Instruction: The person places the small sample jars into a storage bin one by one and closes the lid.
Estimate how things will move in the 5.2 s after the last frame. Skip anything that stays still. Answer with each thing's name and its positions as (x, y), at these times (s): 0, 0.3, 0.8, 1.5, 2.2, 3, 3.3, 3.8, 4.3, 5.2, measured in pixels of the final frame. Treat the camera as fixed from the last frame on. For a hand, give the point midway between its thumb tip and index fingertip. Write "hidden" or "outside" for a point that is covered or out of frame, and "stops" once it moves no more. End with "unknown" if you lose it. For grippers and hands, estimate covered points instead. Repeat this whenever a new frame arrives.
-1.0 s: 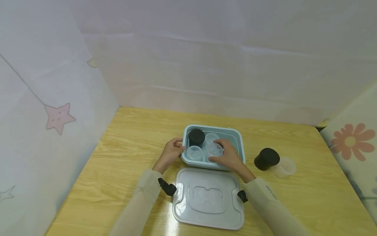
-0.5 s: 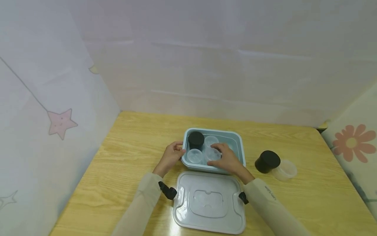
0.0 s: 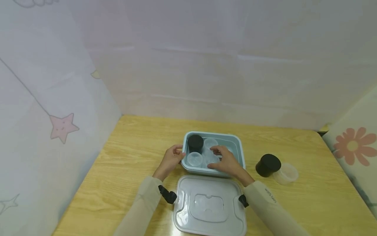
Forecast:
black jar: (268, 165) (268, 165) (268, 165) (268, 165) (268, 165) (265, 166) (261, 167) (261, 163) (258, 149) (234, 141)
right hand: (213, 158) (214, 157) (222, 155) (246, 152) (274, 156) (271, 162) (265, 164) (264, 159) (262, 145) (238, 137)

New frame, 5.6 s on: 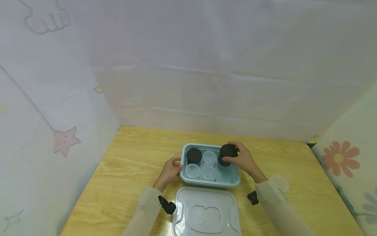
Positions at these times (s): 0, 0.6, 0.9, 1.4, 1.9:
black jar: (227, 155) (227, 160) (225, 163) stops
right hand: (230, 151) (228, 156) (228, 158) (229, 158) (236, 155)

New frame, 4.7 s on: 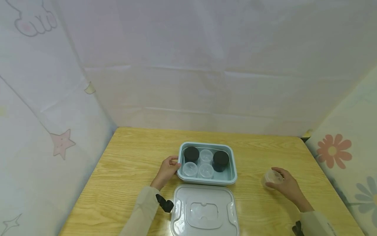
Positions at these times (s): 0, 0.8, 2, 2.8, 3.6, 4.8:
small clear plastic jar: (273, 179) (266, 175) (244, 164) (228, 168) (225, 170) (222, 171)
right hand: (274, 177) (265, 172) (243, 163) (227, 167) (224, 170) (224, 171)

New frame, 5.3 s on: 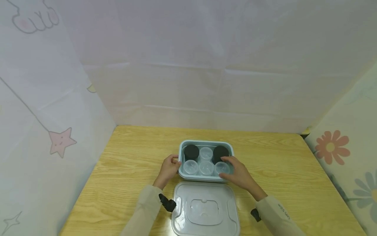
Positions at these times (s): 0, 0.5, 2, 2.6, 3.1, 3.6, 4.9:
left hand: (184, 160) (182, 160) (174, 172) (175, 182) (176, 193) (177, 195) (176, 202)
right hand: (225, 168) (233, 164) (246, 175) (243, 187) (242, 196) (241, 203) (243, 207)

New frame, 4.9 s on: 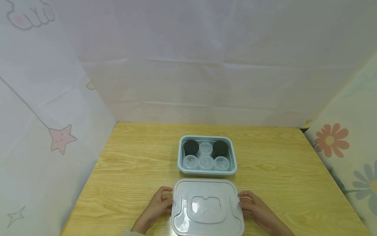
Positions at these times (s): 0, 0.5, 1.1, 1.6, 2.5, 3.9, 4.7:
white storage bin lid: (207, 207) (208, 206) (209, 202) (209, 200) (211, 190) (213, 155) (211, 151)
left hand: (176, 196) (176, 200) (176, 198) (176, 196) (175, 183) (181, 158) (184, 152)
right hand: (242, 200) (245, 201) (248, 198) (249, 197) (252, 184) (250, 160) (242, 151)

